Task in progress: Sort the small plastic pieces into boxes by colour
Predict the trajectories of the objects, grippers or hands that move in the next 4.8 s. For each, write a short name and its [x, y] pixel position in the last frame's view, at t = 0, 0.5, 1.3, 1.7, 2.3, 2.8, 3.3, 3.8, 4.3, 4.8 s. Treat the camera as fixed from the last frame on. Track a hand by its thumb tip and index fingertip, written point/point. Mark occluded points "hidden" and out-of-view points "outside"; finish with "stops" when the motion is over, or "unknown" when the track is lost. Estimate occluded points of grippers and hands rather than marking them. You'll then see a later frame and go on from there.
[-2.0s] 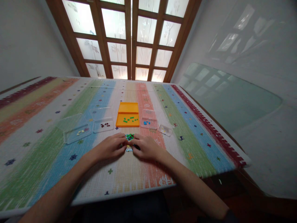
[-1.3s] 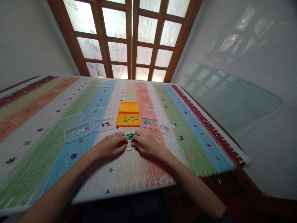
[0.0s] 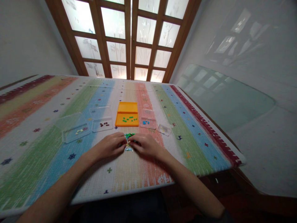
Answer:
small yellow plastic piece: hidden [131, 142] [159, 129] hidden hidden hidden hidden hidden hidden hidden
small yellow plastic piece: hidden hidden hidden hidden hidden hidden [123, 142] [157, 129] [161, 128] hidden
right hand: [130, 144]/[127, 143] [132, 143]/[129, 143] [161, 131]/[158, 132] [166, 130]/[164, 133] [136, 142]/[135, 143] [126, 146]/[128, 148] [125, 144]/[126, 146] [158, 131]/[157, 131] [165, 129]/[165, 133] [138, 138]/[137, 139]

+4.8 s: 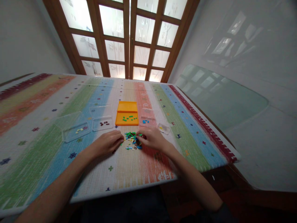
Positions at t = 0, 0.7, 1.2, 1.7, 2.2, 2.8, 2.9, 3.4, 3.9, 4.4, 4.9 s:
small yellow plastic piece: hidden [123, 140] [133, 130] [163, 126] [161, 128] hidden hidden hidden hidden hidden hidden
left hand: [123, 140]/[122, 144] [121, 139]/[119, 143] [114, 133]/[118, 134] [118, 135]/[121, 134] [120, 136]/[122, 137] [126, 140]/[126, 142] [126, 140]/[126, 143] [125, 139]/[124, 141] [123, 138]/[124, 140] [124, 140]/[124, 141] [122, 139]/[122, 142]
right hand: [138, 137]/[137, 138] [125, 141]/[127, 143] [135, 133]/[135, 132] [164, 127]/[164, 128] [165, 128]/[164, 133] [147, 132]/[145, 133] [144, 134]/[142, 136] [142, 137]/[142, 140] [142, 137]/[142, 140] [143, 138]/[139, 136] [143, 136]/[143, 137]

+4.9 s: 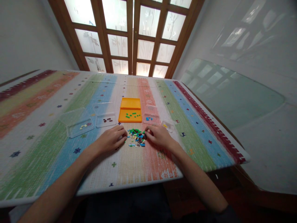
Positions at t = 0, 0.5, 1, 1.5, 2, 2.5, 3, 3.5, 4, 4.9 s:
left hand: [125, 136]/[125, 139] [131, 142]/[131, 145] [131, 138]/[130, 140] [130, 138]/[130, 141] [128, 139]/[129, 141] [128, 138]/[129, 141] [129, 137]/[129, 138] [127, 139]/[129, 138] [127, 139]/[128, 138] [128, 139]/[128, 141]
right hand: [146, 133]/[146, 134] [144, 136]/[142, 136] [144, 136]/[141, 137] [142, 137]/[139, 137] [136, 136]/[138, 137] [138, 135]/[140, 136] [139, 137]/[138, 139] [139, 138]/[137, 138] stops

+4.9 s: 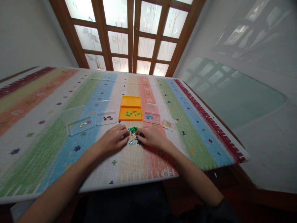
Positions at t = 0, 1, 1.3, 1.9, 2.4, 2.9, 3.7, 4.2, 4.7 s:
small cream plastic piece: hidden hidden [99, 124] [75, 126] stops
left hand: [128, 137]/[128, 139] [126, 135]/[125, 136] [97, 127]/[96, 127] [75, 127]/[74, 128] [82, 124]/[86, 123] [127, 138]/[129, 139] [128, 137]/[130, 138] [131, 140]/[135, 136] [130, 136]/[131, 135]

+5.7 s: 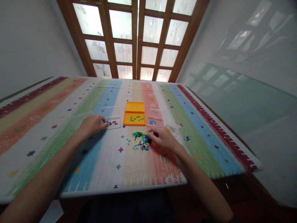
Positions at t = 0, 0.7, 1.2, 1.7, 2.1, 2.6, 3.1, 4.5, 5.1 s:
long dark brown plastic piece: hidden hidden [151, 136] [145, 134] [121, 119] [118, 120] stops
small brown plastic piece: hidden hidden hidden hidden hidden hidden hidden [137, 135] [111, 121]
left hand: [107, 123]/[104, 124] [139, 139]/[140, 138] [141, 140]/[144, 139] [144, 138]/[144, 139] [119, 123]/[119, 123] [117, 121]/[116, 122] [115, 119]/[115, 121] [138, 136]/[136, 139] [112, 122]/[108, 125]
right hand: [149, 134]/[148, 137] [155, 142]/[151, 140] [154, 139]/[152, 140] [147, 134]/[144, 137] [147, 132]/[145, 130] [149, 132]/[148, 135] [149, 131]/[149, 135] [147, 137]/[146, 137] [146, 137]/[144, 137]

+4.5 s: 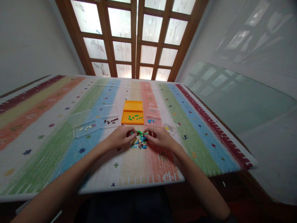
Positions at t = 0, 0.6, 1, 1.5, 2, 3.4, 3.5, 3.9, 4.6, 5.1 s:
small brown plastic piece: [135, 134] [109, 120] [106, 122] [105, 122] hidden hidden hidden hidden hidden hidden
small green plastic piece: hidden hidden hidden hidden hidden [139, 129] [140, 127] [136, 120] [136, 117] hidden
left hand: [136, 135]/[134, 138] [110, 120]/[106, 124] [106, 125]/[103, 128] [105, 124]/[103, 126] [107, 120]/[106, 122] [132, 131]/[131, 131] [131, 129]/[131, 128] [127, 129]/[131, 127] [125, 126]/[129, 126] [124, 124]/[127, 124]
right hand: [145, 136]/[144, 136] [144, 135]/[142, 136] [145, 133]/[144, 135] [145, 134]/[144, 136] [145, 134]/[144, 136] [140, 130]/[140, 132] [140, 129]/[141, 132] [137, 122]/[136, 124] [136, 117]/[138, 119] [145, 128]/[146, 133]

